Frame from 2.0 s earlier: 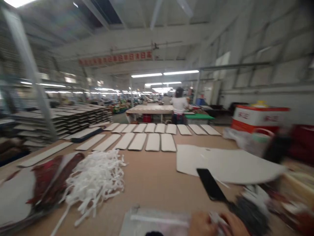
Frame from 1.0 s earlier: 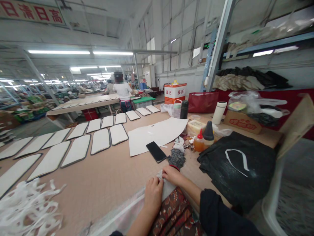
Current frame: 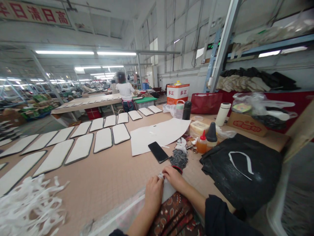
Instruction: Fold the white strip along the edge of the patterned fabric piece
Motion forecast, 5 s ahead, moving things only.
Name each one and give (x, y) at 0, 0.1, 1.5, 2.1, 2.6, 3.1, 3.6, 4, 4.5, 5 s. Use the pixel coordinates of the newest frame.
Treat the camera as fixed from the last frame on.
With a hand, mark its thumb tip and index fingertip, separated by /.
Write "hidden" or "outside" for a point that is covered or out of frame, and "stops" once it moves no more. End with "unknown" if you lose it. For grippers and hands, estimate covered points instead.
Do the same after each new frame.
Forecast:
patterned fabric piece with white backing: (166, 214) (164, 212) outside outside outside outside outside (138, 235) outside outside
left hand: (161, 183)/(163, 181) (159, 183)/(161, 183) (121, 214)/(123, 216) (106, 230)/outside outside outside outside outside outside outside
right hand: (166, 173)/(163, 175) (166, 176)/(162, 178) (136, 207)/(136, 208) (139, 214)/(137, 216) (120, 232)/(116, 232) outside outside outside outside outside

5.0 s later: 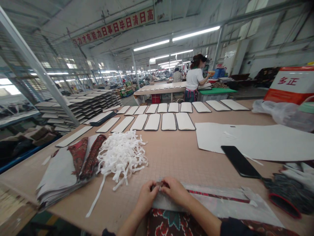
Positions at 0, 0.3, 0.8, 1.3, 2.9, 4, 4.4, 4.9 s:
patterned fabric piece with white backing: (208, 218) (208, 218) (207, 217) (207, 216) (218, 224) outside outside outside
left hand: (158, 186)/(159, 189) (158, 186)/(157, 180) (157, 188)/(158, 186) (159, 193)/(163, 186) (157, 190)/(164, 185) (207, 191)/(199, 181) (214, 190)/(204, 185) (206, 208)/(203, 187)
right hand: (164, 188)/(161, 187) (167, 184)/(161, 185) (162, 182)/(160, 186) (162, 181)/(159, 182) (252, 210)/(238, 202) outside (278, 201)/(267, 193) outside/(292, 221)

